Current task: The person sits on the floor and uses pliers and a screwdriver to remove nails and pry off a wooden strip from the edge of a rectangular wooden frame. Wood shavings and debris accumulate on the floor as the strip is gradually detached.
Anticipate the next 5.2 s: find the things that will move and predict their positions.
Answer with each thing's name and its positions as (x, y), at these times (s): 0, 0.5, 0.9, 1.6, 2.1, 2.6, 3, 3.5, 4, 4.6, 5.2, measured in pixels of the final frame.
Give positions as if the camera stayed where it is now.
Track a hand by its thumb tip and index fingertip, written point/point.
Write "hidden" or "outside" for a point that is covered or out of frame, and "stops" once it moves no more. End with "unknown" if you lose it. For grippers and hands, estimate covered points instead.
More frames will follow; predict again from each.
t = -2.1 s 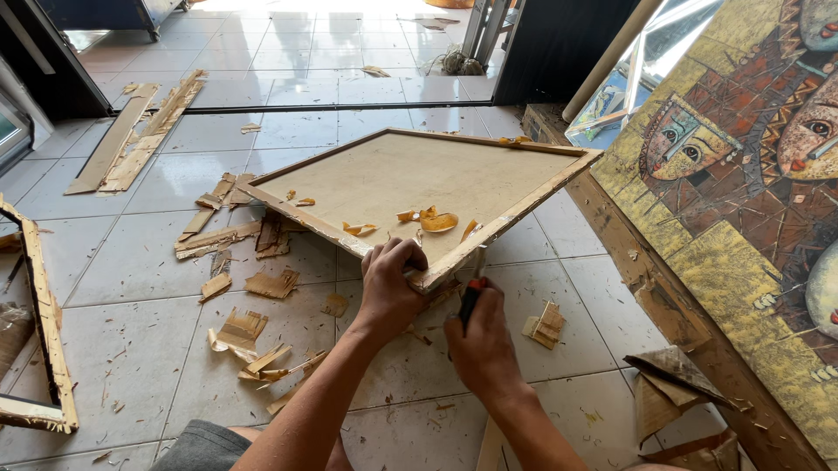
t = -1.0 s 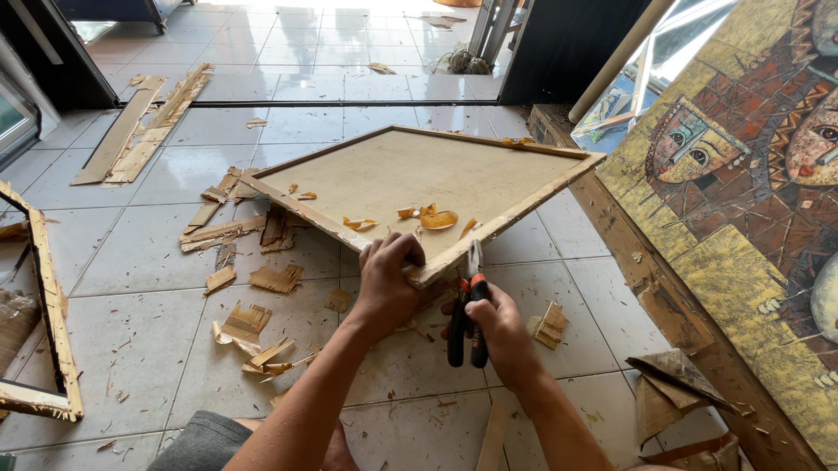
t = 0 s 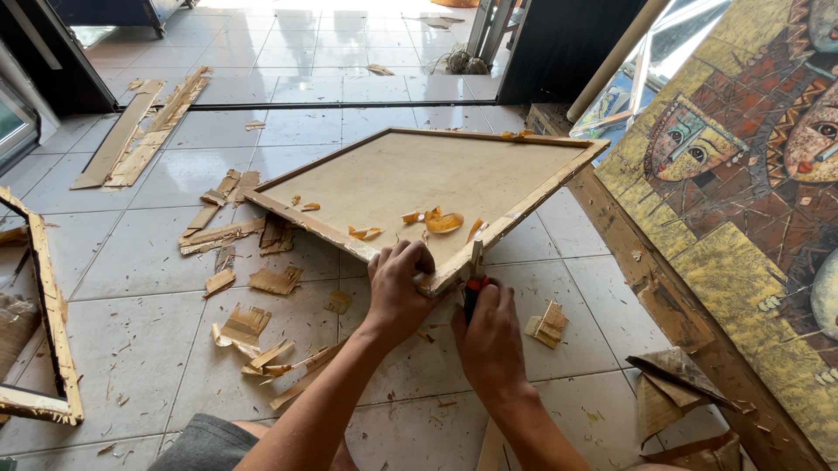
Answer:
wooden frame with beige backing panel: (416, 191) (413, 186) (387, 191) (398, 192) (398, 195) (403, 185) (404, 183) (407, 184) (393, 198) (402, 198) (407, 202)
pliers with black and orange handles: (475, 280) (491, 271) (492, 272) (483, 283) (488, 281) (466, 281) (476, 275) (469, 281) (428, 301) (424, 299) (458, 290)
left hand: (440, 281)/(427, 276) (439, 288)/(410, 262) (409, 302)/(411, 278) (431, 292)/(424, 261) (431, 293)/(432, 266) (398, 284)/(401, 258) (412, 281)/(408, 256) (408, 285)/(408, 261) (369, 254)/(381, 250) (367, 259)/(374, 246) (365, 265)/(388, 246)
right hand: (458, 307)/(475, 296) (481, 291)/(487, 301) (486, 296)/(503, 280) (481, 314)/(484, 313) (474, 301)/(491, 304) (463, 297)/(472, 308) (472, 294)/(484, 302) (467, 288)/(472, 303) (432, 311)/(436, 321) (419, 311)/(421, 317) (449, 306)/(470, 315)

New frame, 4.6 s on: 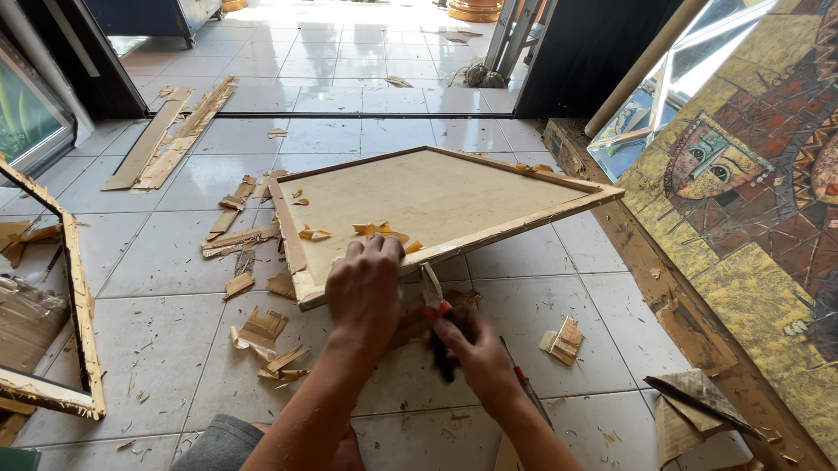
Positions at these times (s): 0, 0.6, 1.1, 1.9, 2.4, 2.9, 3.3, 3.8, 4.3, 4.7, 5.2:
pliers with black and orange handles: (441, 310) (475, 302) (478, 299) (459, 298) (486, 294) (503, 289) (487, 297) (508, 277) (502, 287) (485, 296) (494, 298)
left hand: (385, 268)/(393, 255) (384, 274)/(407, 256) (391, 274)/(410, 266) (380, 281)/(404, 264) (379, 285)/(401, 273) (418, 290)/(418, 274) (411, 289)/(410, 274) (355, 287)/(389, 260) (385, 279)/(415, 248) (417, 284)/(419, 265) (434, 285)/(425, 271)
right hand: (436, 321)/(437, 328) (466, 318)/(487, 328) (472, 316)/(493, 332) (473, 299)/(445, 297) (478, 308)/(493, 297) (503, 299)/(511, 302) (474, 303)/(491, 307) (506, 279)/(498, 283) (495, 305)/(507, 305) (483, 314)/(494, 318) (490, 313)/(502, 317)

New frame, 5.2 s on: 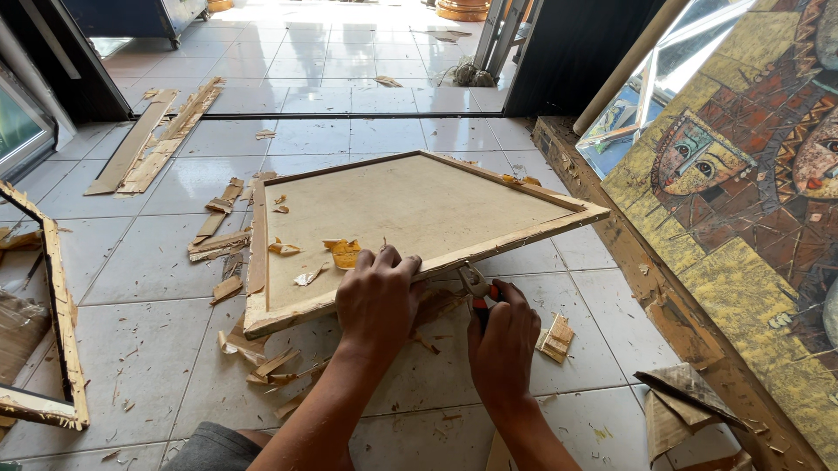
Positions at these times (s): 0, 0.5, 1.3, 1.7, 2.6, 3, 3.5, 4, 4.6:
wooden frame with beige backing panel: (402, 220) (404, 220) (403, 220) (398, 219) (404, 224) (405, 225) (399, 215) (364, 214) (367, 219)
pliers with black and orange handles: (482, 297) (465, 304) (473, 302) (472, 302) (491, 297) (485, 303) (507, 288) (486, 288) (448, 305)
left hand: (422, 285)/(413, 271) (423, 280)/(415, 270) (426, 275)/(416, 270) (416, 281)/(410, 266) (421, 290)/(416, 276) (422, 295)/(419, 280) (404, 285)/(407, 252) (376, 267)/(386, 246) (404, 272)/(399, 250)
right hand: (478, 312)/(490, 316) (455, 321)/(464, 302) (464, 319)/(473, 319) (493, 301)/(470, 302) (473, 301)/(496, 305) (464, 310)/(488, 314) (531, 282)/(499, 278) (479, 307)/(474, 290) (468, 305)/(433, 307)

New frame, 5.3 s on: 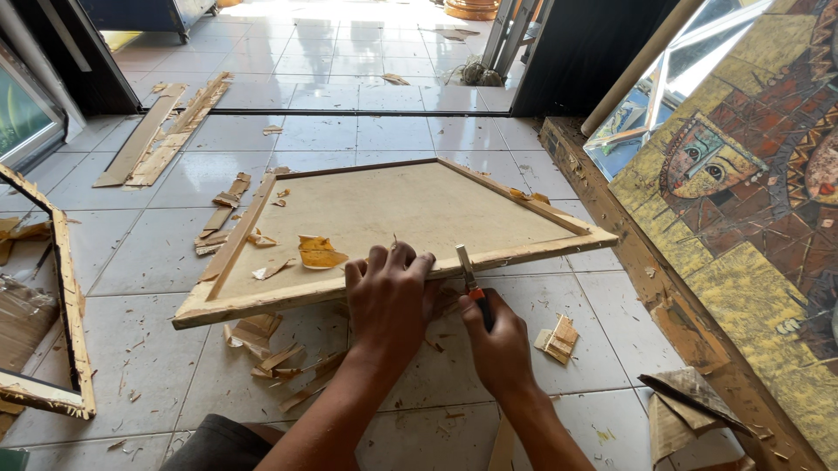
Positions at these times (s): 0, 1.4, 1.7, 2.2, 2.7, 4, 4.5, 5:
wooden frame with beige backing panel: (386, 224) (388, 226) (389, 228) (395, 229) (389, 226) (386, 219) (377, 220) (366, 222)
pliers with black and orange handles: (474, 292) (469, 294) (469, 304) (477, 301) (457, 308) (475, 292) (474, 298) (454, 305)
left hand: (439, 281)/(428, 262) (440, 281)/(426, 263) (436, 283)/(428, 263) (433, 286)/(436, 269) (437, 288)/(424, 267) (417, 277)/(414, 259) (422, 280)/(396, 266) (410, 282)/(418, 272)
right hand: (466, 298)/(465, 317) (471, 306)/(458, 293) (465, 303)/(454, 307) (479, 293)/(457, 325) (451, 323)/(438, 307) (480, 294)/(453, 297) (466, 301)/(443, 308) (446, 311)/(453, 291)

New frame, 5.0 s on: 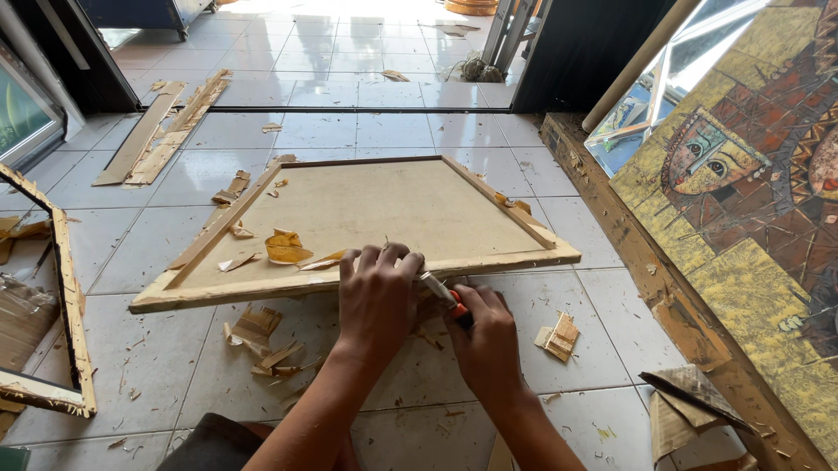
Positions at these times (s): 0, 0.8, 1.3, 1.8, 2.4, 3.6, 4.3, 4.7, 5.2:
pliers with black and orange handles: (453, 301) (471, 294) (477, 295) (476, 295) (468, 305) (492, 297) stops
left hand: (408, 278)/(416, 267) (428, 281)/(422, 258) (410, 277)/(427, 259) (420, 291)/(438, 265) (406, 284)/(421, 264) (416, 282)/(422, 258) (431, 288)/(432, 264) (429, 282)/(416, 257) (424, 276)/(407, 254)
right hand: (444, 307)/(452, 286) (466, 289)/(445, 292) (476, 284)/(449, 320) (482, 286)/(434, 289) (460, 305)/(474, 303) (468, 289)/(482, 318) (477, 277)/(454, 320) (458, 302)/(464, 311) (485, 292)/(468, 301)

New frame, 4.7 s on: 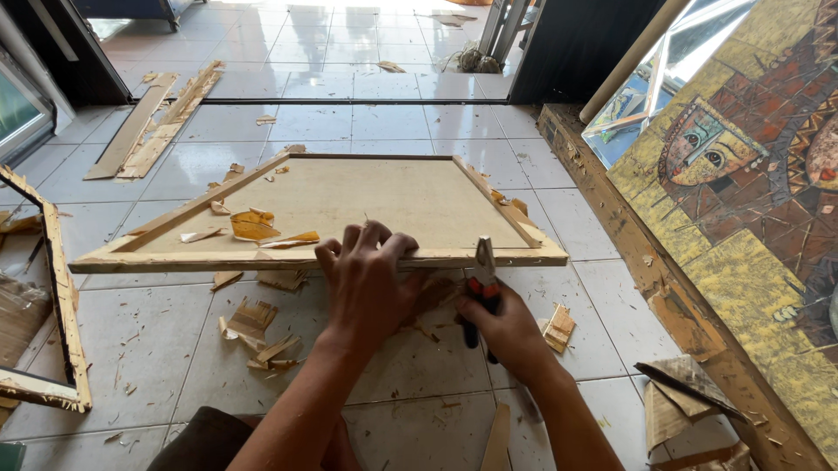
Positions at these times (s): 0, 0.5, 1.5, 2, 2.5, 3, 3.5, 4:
wooden frame with beige backing panel: (354, 207) (348, 205) (344, 198) (347, 199) (347, 201) (340, 197) stops
pliers with black and orange handles: (483, 287) (487, 285) (495, 285) (503, 272) (507, 277) (507, 279) (500, 276) (501, 282)
left hand: (425, 274)/(412, 250) (421, 268)/(403, 246) (404, 254)/(414, 233) (406, 257)/(416, 235) (407, 261)/(417, 237) (394, 251)/(404, 229) (384, 243)/(393, 221) (394, 258)/(398, 238)
right hand: (454, 294)/(461, 303) (481, 284)/(465, 294) (482, 278)/(481, 304) (512, 264)/(475, 268) (505, 263)/(475, 287) (480, 274)/(490, 298) (489, 267)/(469, 280) (506, 273)/(466, 281)

